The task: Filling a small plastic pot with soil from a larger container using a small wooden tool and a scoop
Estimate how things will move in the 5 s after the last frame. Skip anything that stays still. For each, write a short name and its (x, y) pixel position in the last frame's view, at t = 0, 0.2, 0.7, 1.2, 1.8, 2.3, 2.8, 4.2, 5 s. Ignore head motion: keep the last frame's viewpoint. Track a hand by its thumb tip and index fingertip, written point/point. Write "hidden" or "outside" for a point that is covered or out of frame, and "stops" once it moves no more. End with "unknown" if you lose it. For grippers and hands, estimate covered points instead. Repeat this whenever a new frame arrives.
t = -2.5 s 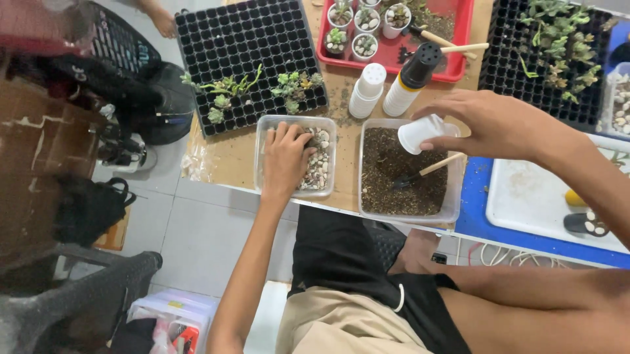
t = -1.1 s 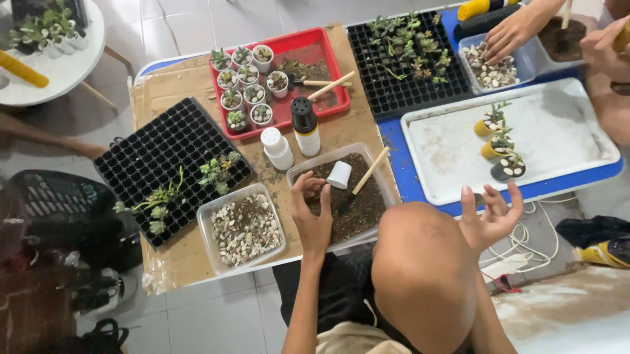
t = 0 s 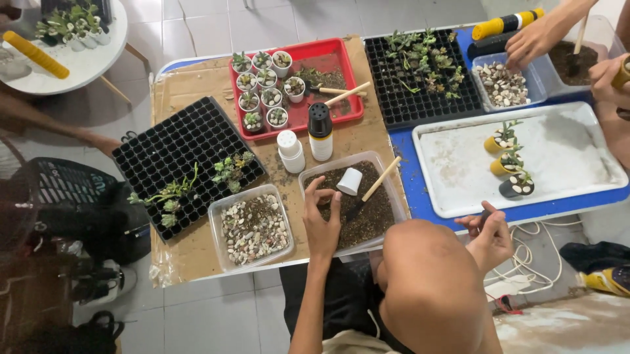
small white plastic pot: (349, 181) (349, 181) (349, 181) (349, 181) (349, 181) (349, 181) (349, 181) (341, 182) (295, 176)
left hand: (338, 194)/(322, 177) (338, 194)/(323, 177) (339, 195)/(324, 176) (341, 194)/(326, 176) (340, 194)/(325, 177) (361, 195)/(382, 196) (271, 188)/(283, 186) (315, 201)/(323, 180) (315, 187)/(290, 172)
right hand: (504, 209)/(487, 203) (513, 222)/(482, 211) (523, 223)/(477, 229) (502, 208)/(470, 217) (495, 198)/(476, 222) (376, 214)/(404, 207) (388, 192)/(394, 199) (341, 180)/(338, 168) (367, 197)/(366, 189)

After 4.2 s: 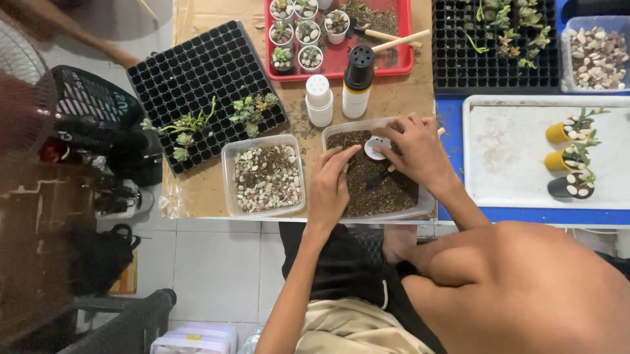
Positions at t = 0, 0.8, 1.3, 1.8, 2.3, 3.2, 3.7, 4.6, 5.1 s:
small white plastic pot: (377, 148) (329, 135) (342, 155) (344, 148) (347, 138) (351, 146) stops
small black scoop with wooden handle: (389, 170) (403, 160) (419, 130) (398, 152) (402, 151) (403, 161) (400, 160) (394, 157) (408, 157)
left hand: (345, 166)/(360, 144) (349, 151)/(323, 128) (364, 163)/(345, 141) (365, 157)/(342, 133) (366, 148)/(340, 126) (366, 156)/(346, 130) stops
right hand: (377, 147)/(377, 133) (402, 169)/(402, 160) (413, 135)/(413, 128) (388, 162)/(384, 156) (393, 157)/(395, 154) (399, 164)/(400, 163) (399, 161)/(400, 160) (392, 157)/(393, 156) (404, 164)/(405, 163)

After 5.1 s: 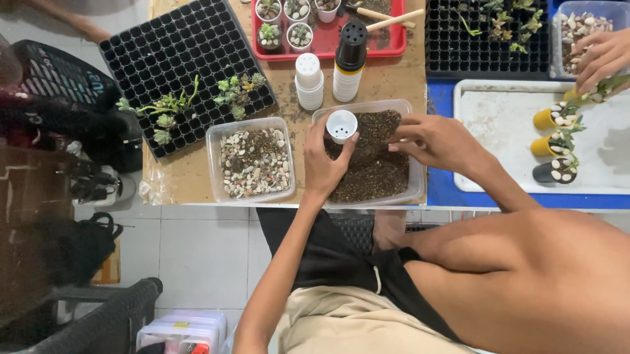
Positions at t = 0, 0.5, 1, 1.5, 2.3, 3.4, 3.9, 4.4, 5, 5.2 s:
small white plastic pot: (341, 126) (349, 131) (353, 135) (365, 138) (366, 139) (360, 142) (355, 137) (354, 137) (354, 134) (357, 132)
small black scoop with wooden handle: (402, 139) (424, 109) (410, 109) (429, 133) (406, 171) (399, 168) (408, 151) (405, 153) (395, 160) (393, 165)
left hand: (358, 134)/(337, 109) (359, 145)/(349, 114) (359, 150)/(353, 118) (381, 151)/(362, 121) (371, 154)/(363, 119) (372, 156)/(355, 129) (373, 150)/(348, 125) (376, 147)/(350, 125) (379, 143)/(349, 113) (381, 144)/(345, 109)
right hand: (396, 147)/(398, 146) (433, 110)/(435, 107) (415, 109)/(415, 105) (435, 136)/(435, 124) (411, 162)/(399, 158) (406, 158)/(386, 158) (409, 148)/(391, 149) (410, 150)/(392, 148) (406, 155)/(386, 154) (404, 158)/(386, 154)

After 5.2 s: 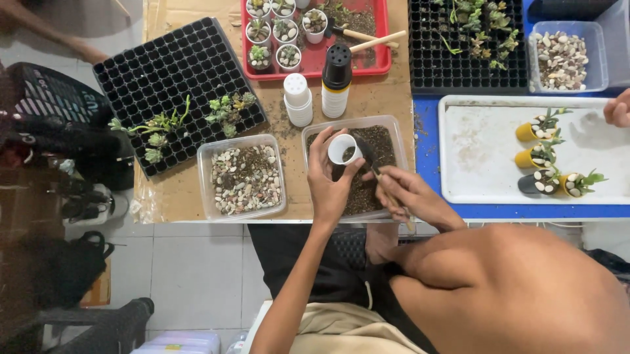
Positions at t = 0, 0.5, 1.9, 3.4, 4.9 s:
small white plastic pot: (344, 149) (347, 150) (335, 166) (331, 158) (325, 155)
small black scoop with wooden handle: (381, 180) (381, 183) (384, 146) (389, 126) (369, 153)
left hand: (367, 160)/(332, 127) (367, 164)/(333, 125) (351, 176)/(332, 146) (339, 171)/(322, 146) (341, 168)/(314, 144)
right hand: (391, 173)/(373, 169) (387, 180)/(371, 177) (373, 146)/(375, 144) (390, 124)/(390, 121) (356, 192)/(358, 182)

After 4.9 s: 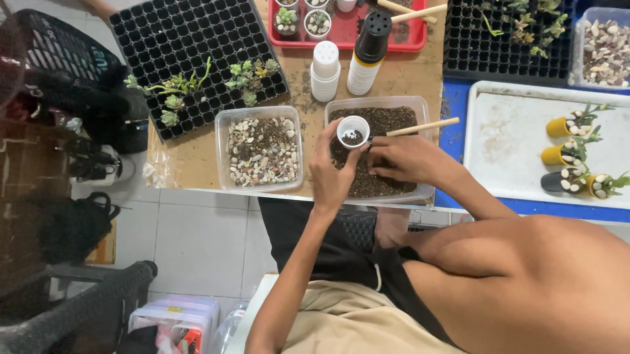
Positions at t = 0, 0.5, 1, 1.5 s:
small white plastic pot: (352, 132) (360, 135) (358, 135) (342, 124)
right hand: (378, 173)/(380, 164) (412, 129)/(397, 122) (405, 118)/(416, 116) (412, 137)/(416, 127)

